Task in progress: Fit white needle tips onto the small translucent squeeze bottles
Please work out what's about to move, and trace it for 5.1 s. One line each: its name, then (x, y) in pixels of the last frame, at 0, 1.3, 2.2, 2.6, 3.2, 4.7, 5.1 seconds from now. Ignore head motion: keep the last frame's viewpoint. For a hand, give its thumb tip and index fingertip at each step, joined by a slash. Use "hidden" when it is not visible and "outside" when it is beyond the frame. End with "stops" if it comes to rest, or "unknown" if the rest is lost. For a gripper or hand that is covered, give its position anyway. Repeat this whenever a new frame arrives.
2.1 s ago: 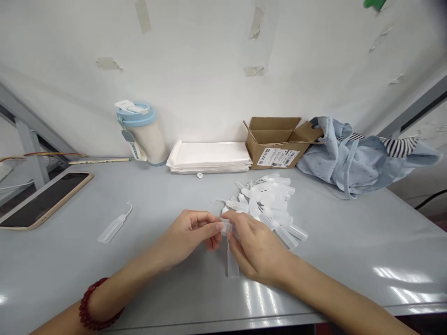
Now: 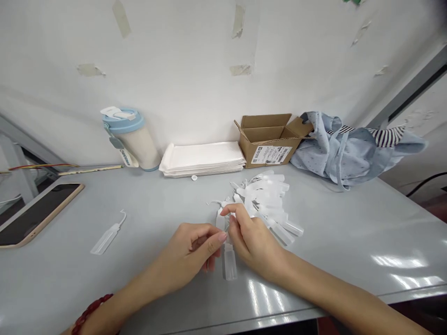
translucent squeeze bottle: hidden hidden (233, 236) (235, 234) (235, 233) (254, 239) (254, 239)
white needle tip: hidden hidden (223, 237) (224, 233) (226, 234) (245, 226) (245, 226)
left hand: (227, 231)/(221, 259) (228, 234)/(224, 268) (223, 234)/(219, 266) (224, 229)/(229, 263) (216, 224)/(208, 246) (195, 209)/(197, 209) (129, 215)/(114, 213)
right hand: (231, 223)/(221, 216) (237, 224)/(220, 221) (225, 217)/(223, 222) (230, 218)/(241, 238) (233, 217)/(246, 240) (235, 203)/(239, 199) (241, 197)/(245, 195)

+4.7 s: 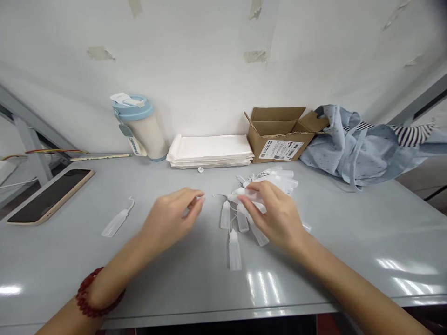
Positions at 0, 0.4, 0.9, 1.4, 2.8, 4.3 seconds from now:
translucent squeeze bottle: (115, 223) (115, 223) (120, 221) (204, 220) (250, 199) (262, 199)
white needle tip: (200, 169) (200, 169) (200, 169) (200, 169) hidden (189, 183)
left hand: (201, 199)/(203, 200) (137, 202)/(123, 200) (137, 213)/(134, 209) (211, 219)/(209, 210) (194, 178)/(205, 174) (193, 184)/(190, 184)
right hand: (242, 196)/(246, 192) (248, 191)/(252, 189) (254, 192)/(255, 186) (218, 238)/(214, 216) (245, 199)/(243, 187) (249, 187)/(249, 201)

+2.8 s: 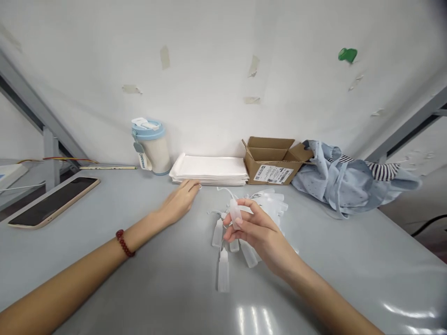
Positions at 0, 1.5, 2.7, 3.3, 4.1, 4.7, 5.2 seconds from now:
translucent squeeze bottle: (236, 217) (246, 219) (237, 226) hidden hidden (236, 233) (237, 231)
white needle tip: hidden (187, 199) (225, 225) (223, 240) (230, 232) (228, 232) (227, 239)
left hand: (192, 195)/(203, 192) (190, 200)/(188, 200) (228, 226)/(227, 237) (227, 235)/(208, 253) (232, 231)/(232, 238) (229, 229)/(232, 253) (229, 244)/(226, 249)
right hand: (235, 219)/(235, 207) (240, 208)/(240, 221) (229, 218)/(238, 237) (228, 229)/(240, 250) (237, 217)/(247, 240) (235, 221)/(247, 241) (233, 223)/(242, 242)

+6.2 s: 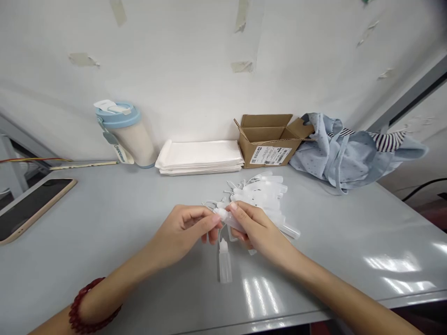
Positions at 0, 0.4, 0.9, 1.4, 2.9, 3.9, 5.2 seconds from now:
translucent squeeze bottle: (235, 221) (231, 239) (231, 226) (233, 229) (226, 229) (251, 207) (247, 218)
white needle tip: (221, 214) (216, 237) (215, 226) (220, 227) (211, 224) (236, 206) (234, 218)
left hand: (220, 217)/(220, 236) (226, 220)/(206, 253) (222, 212)/(215, 245) (225, 230)/(214, 244) (194, 196)/(198, 216) (201, 213)/(211, 210) (212, 225)/(218, 232)
right hand: (228, 201)/(234, 224) (220, 214)/(226, 234) (221, 226)/(215, 224) (225, 210)/(221, 228) (212, 237)/(212, 223) (248, 194)/(243, 212) (244, 201)/(244, 222)

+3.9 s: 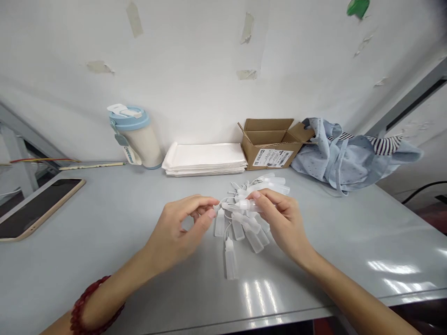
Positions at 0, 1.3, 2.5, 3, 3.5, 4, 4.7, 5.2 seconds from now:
translucent squeeze bottle: (257, 206) (254, 215) (248, 226) (254, 219) (250, 224) (248, 222) (248, 222) (237, 215)
white needle tip: (243, 205) (241, 215) (237, 227) (242, 219) (240, 227) (236, 223) (237, 223) (222, 213)
left hand: (210, 211)/(219, 208) (221, 222)/(226, 229) (222, 231)/(227, 239) (223, 226)/(227, 229) (224, 230)/(229, 239) (222, 226)/(227, 231) (222, 226)/(227, 233) (214, 213)/(215, 221)
right hand: (254, 192)/(249, 210) (251, 200)/(251, 219) (245, 212)/(249, 232) (253, 205)/(252, 222) (250, 211)/(252, 230) (247, 209)/(248, 227) (245, 208)/(245, 226) (227, 221)/(232, 196)

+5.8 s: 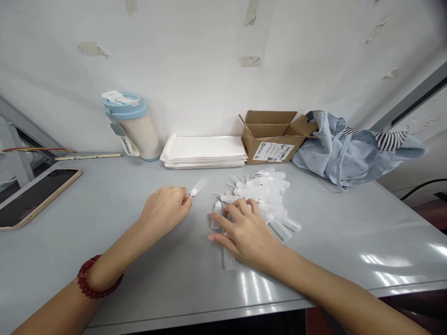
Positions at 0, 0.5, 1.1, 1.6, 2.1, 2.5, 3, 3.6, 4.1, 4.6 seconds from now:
translucent squeeze bottle with white tip: (216, 214) (217, 218) hidden hidden hidden hidden (206, 192) stops
translucent squeeze bottle with white tip: (231, 199) (231, 199) (235, 195) (235, 195) (233, 199) (233, 201) (235, 209) (231, 213) (237, 203) (236, 207)
left hand: (188, 199)/(179, 210) (201, 198)/(184, 211) (206, 189)/(211, 202) (212, 196)/(210, 204) (211, 200)/(218, 206) (211, 200)/(218, 207) (213, 212)/(220, 217) (212, 215)/(209, 231) (216, 208)/(217, 211) (213, 214)/(219, 220)
right hand: (209, 236)/(212, 217) (213, 234)/(214, 227) (241, 198)/(242, 198) (240, 200)/(234, 191) (238, 201)/(231, 195) (239, 202)/(230, 198) (239, 204)/(232, 208) (233, 212)/(227, 211) (241, 199)/(235, 203) (239, 205)/(234, 206)

